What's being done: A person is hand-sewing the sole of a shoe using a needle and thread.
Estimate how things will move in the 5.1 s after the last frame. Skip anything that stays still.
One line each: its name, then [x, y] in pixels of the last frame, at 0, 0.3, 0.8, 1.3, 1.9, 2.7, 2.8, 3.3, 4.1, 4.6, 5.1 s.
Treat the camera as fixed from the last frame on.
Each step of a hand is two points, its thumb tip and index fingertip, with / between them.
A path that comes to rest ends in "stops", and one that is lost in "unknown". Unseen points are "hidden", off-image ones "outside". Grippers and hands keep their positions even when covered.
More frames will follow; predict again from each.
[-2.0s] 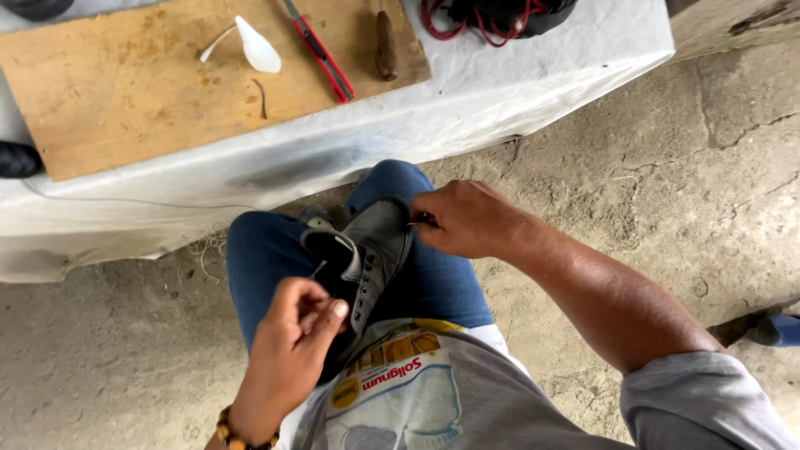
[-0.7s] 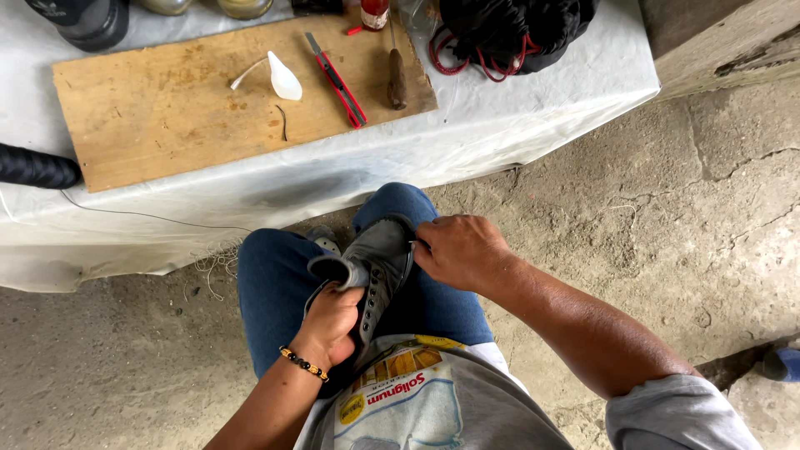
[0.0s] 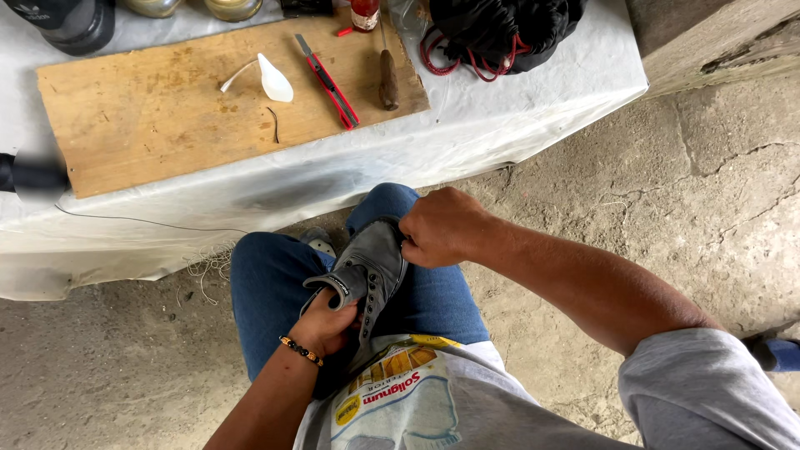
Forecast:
dark-handled stitching awl: [420, 242] [424, 241] [430, 239] [430, 225] [426, 242] [433, 238] [435, 239] [428, 238] [496, 233] [445, 255] [418, 243]
black sewing thread: hidden hidden hidden hidden hidden hidden hidden [407, 238] [435, 212] hidden hidden
left hand: [367, 296]/[371, 290] [361, 292]/[362, 293] [370, 275]/[368, 272] [370, 270]/[368, 270] [352, 311]/[344, 325] [293, 348]/[305, 339] [290, 356]/[305, 347] [330, 329]/[338, 320] [326, 328]/[336, 324] [337, 328]/[333, 316] [347, 320]/[340, 315]
right hand: [397, 238]/[424, 243] [406, 237]/[412, 240] [406, 244]/[442, 239] [431, 227]/[425, 237] [393, 258]/[420, 240] [425, 243]/[421, 235] [426, 242]/[419, 229] [428, 240]/[416, 232] [491, 217]/[483, 160] [432, 241]/[405, 226] [383, 260]/[422, 245]

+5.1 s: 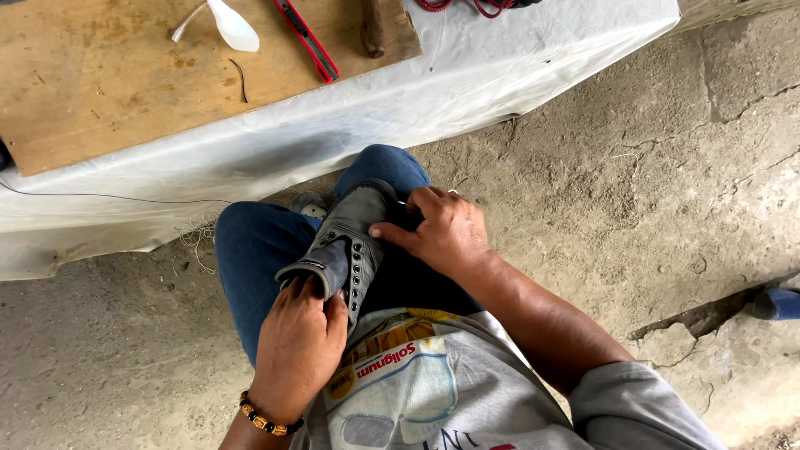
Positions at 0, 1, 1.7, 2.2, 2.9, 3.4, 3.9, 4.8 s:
dark-handled stitching awl: [411, 211] [403, 208] [477, 180] [436, 217] [414, 219] [400, 213] [406, 210] [417, 203]
left hand: [338, 296]/[331, 290] [293, 305]/[280, 344] [323, 297]/[341, 282] [339, 212]/[360, 204] [339, 209]/[361, 199] [352, 216]/[361, 204] [367, 206]/[358, 197] [337, 206]/[368, 201]
right hand: [374, 231]/[416, 212] [378, 224]/[409, 216] [454, 164]/[447, 181] [440, 214]/[420, 201] [418, 222]/[402, 206] [411, 222]/[405, 217] [388, 214]/[395, 214] [407, 210]/[401, 206]

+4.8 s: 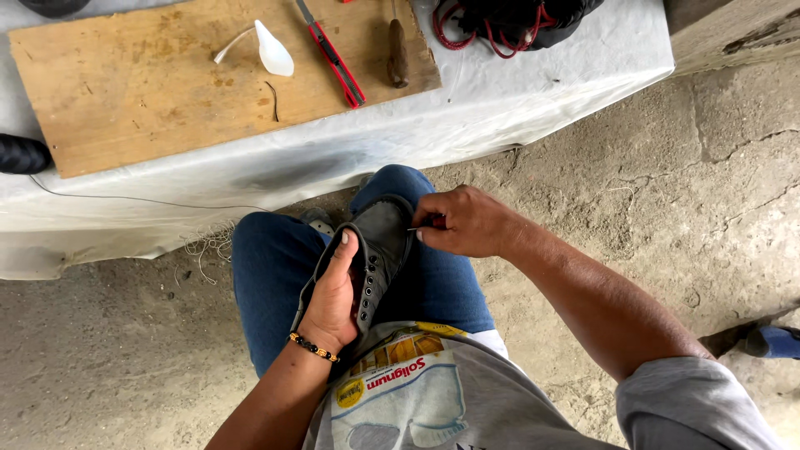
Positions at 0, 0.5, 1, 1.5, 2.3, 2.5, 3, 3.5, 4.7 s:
dark-handled stitching awl: [430, 224] [434, 220] [430, 222] [424, 225] [413, 227] [411, 228] [448, 212] [509, 191] [441, 223]
black sewing thread: hidden hidden hidden hidden hidden hidden [429, 209] [459, 201] hidden
left hand: [357, 223]/[384, 219] [361, 310]/[348, 290] [314, 339]/[324, 335] [360, 289]/[376, 281] [368, 268]/[370, 270] [368, 272]/[370, 273] [373, 283]/[374, 285] [373, 275]/[376, 281] [285, 377]/[279, 394]
right hand: [420, 230]/[415, 226] [430, 226]/[421, 220] [423, 231]/[421, 219] [421, 223]/[422, 219] [401, 219]/[429, 226] [416, 219]/[423, 224] [412, 225]/[457, 215] [508, 176]/[503, 193] [431, 226]/[424, 210]

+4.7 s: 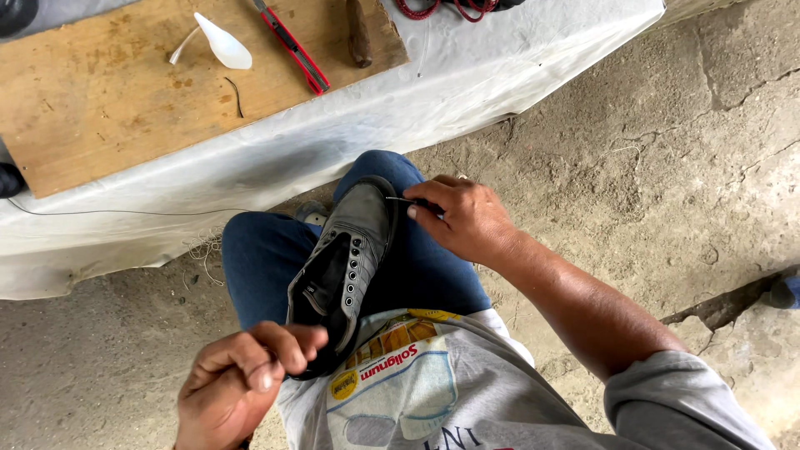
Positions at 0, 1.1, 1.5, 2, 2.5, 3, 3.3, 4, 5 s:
dark-handled stitching awl: [424, 205] [477, 207] [420, 208] [454, 217] [424, 209] [412, 209] [409, 208] [411, 207] [439, 226]
black sewing thread: hidden [422, 181] [415, 194] [407, 208] hidden hidden hidden hidden hidden
left hand: [268, 375]/[263, 392] [324, 312]/[328, 294] [336, 318]/[331, 290] [337, 310]/[329, 317] [316, 310]/[328, 303] [334, 306]/[325, 282] [325, 298]/[301, 341] [282, 302]/[287, 338] [385, 248]/[375, 235]
right hand: [414, 209]/[406, 193] [481, 190]/[456, 145] [407, 216]/[405, 199] [442, 194]/[445, 216] [391, 223]/[405, 190] [380, 226]/[412, 211] [380, 225]/[408, 209] [386, 224]/[409, 214] [433, 227]/[414, 206]

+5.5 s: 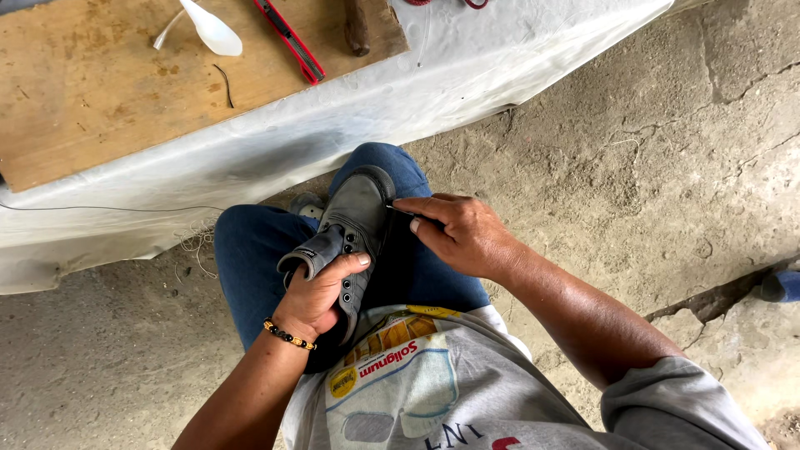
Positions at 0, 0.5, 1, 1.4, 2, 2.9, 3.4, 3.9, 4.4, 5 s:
grey canvas shoe: [346, 240] [349, 241] [348, 241] [345, 242] [346, 252] [336, 262] [339, 261] [341, 259] [343, 259] [350, 251]
dark-handled stitching awl: [414, 216] [398, 210] [394, 210] [392, 209] [388, 208] [398, 204] [405, 205] [402, 204] [391, 211] [391, 211]
left hand: [376, 257]/[368, 236] [381, 259]/[372, 238] [389, 256]/[373, 233] [397, 248]/[372, 231] [349, 263]/[346, 266] [287, 286]/[263, 246] [313, 278]/[308, 270] [273, 341]/[277, 343] [336, 295]/[343, 274] [347, 302]/[345, 308]
right hand: [413, 215]/[395, 198] [415, 214]/[400, 208] [393, 211]/[390, 213] [379, 205]/[391, 210] [381, 208]/[378, 210] [390, 211]/[388, 209] [397, 207]/[391, 206] [396, 214]/[392, 208] [390, 212]/[407, 210] [394, 207]/[416, 212]

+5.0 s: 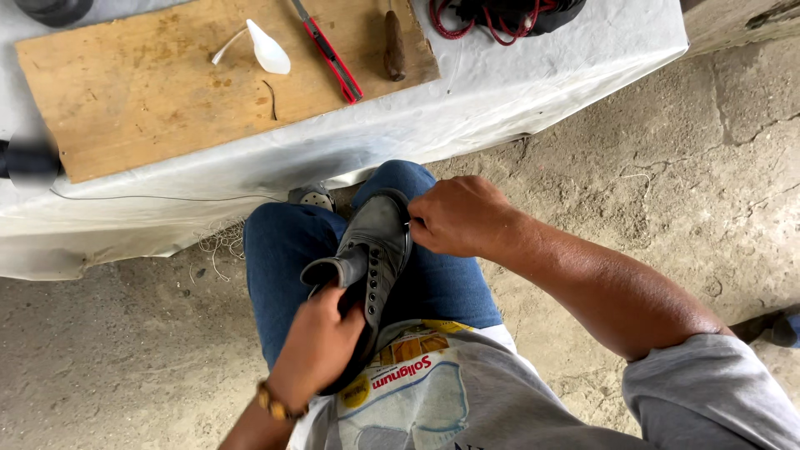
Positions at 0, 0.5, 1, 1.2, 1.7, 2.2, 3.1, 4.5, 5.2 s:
dark-handled stitching awl: [411, 224] [414, 223] [413, 223] [410, 224] [409, 224] [408, 225] [439, 207] [421, 221] [425, 219]
left hand: [362, 309]/[359, 315] [318, 347]/[328, 332] [360, 290]/[368, 292] [376, 269]/[377, 262] [374, 267]/[372, 283] [354, 300]/[367, 286] [366, 270]/[367, 268] [325, 332]/[342, 334] [348, 313]/[330, 311]
right hand: [414, 220]/[435, 226] [414, 221]/[430, 226] [412, 223]/[429, 225] [405, 217]/[407, 219] [394, 218]/[425, 228] [411, 223]/[430, 230] [438, 197]/[431, 212] [394, 241]/[414, 220] [415, 228]/[417, 213]

